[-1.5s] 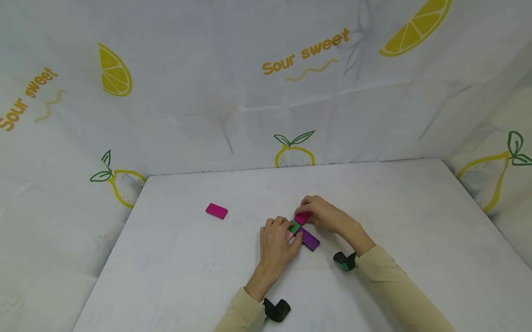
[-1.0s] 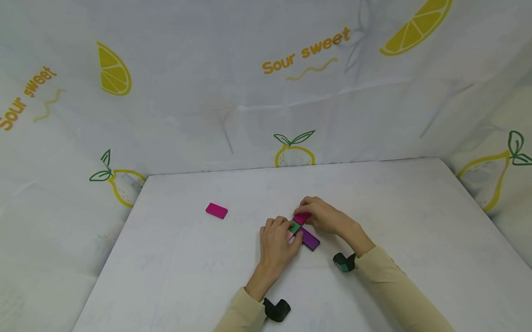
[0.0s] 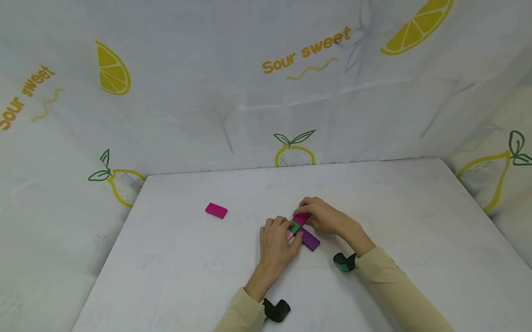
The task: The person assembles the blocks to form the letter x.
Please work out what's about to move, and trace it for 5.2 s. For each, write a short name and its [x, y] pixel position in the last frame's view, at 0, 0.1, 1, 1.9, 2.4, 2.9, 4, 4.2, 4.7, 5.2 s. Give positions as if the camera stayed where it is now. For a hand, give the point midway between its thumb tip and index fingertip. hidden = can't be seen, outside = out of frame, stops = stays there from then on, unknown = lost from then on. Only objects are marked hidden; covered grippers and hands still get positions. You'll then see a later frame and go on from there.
left hand: [305, 231] [304, 231] [304, 231] [304, 230] [305, 230] [305, 230] [305, 231] [305, 230] [283, 221] [263, 215]

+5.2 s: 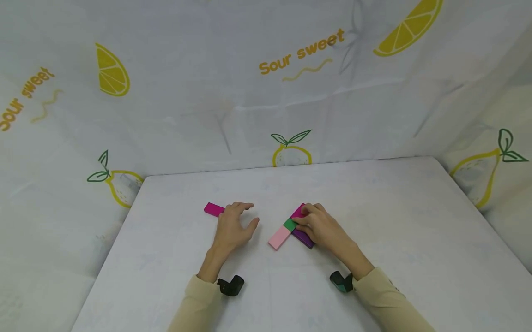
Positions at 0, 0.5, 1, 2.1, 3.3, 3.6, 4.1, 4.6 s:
magenta rectangular block: [214, 209] [214, 209] [214, 209] [217, 212] [232, 209] [240, 209] [251, 208] [259, 209]
left hand: [261, 214] [244, 211] [231, 211] [226, 214] [242, 210] [250, 210] [261, 210] [269, 211]

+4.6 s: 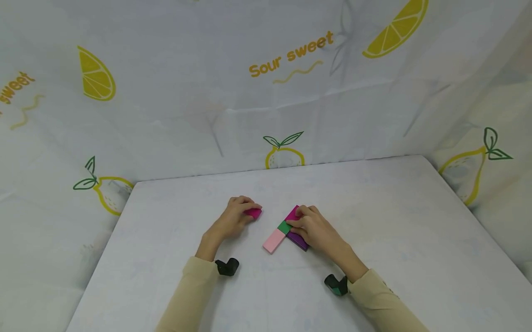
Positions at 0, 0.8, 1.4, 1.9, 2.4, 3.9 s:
magenta rectangular block: [252, 212] [267, 217] [272, 220] stops
left hand: [262, 214] [278, 218] [283, 221] stops

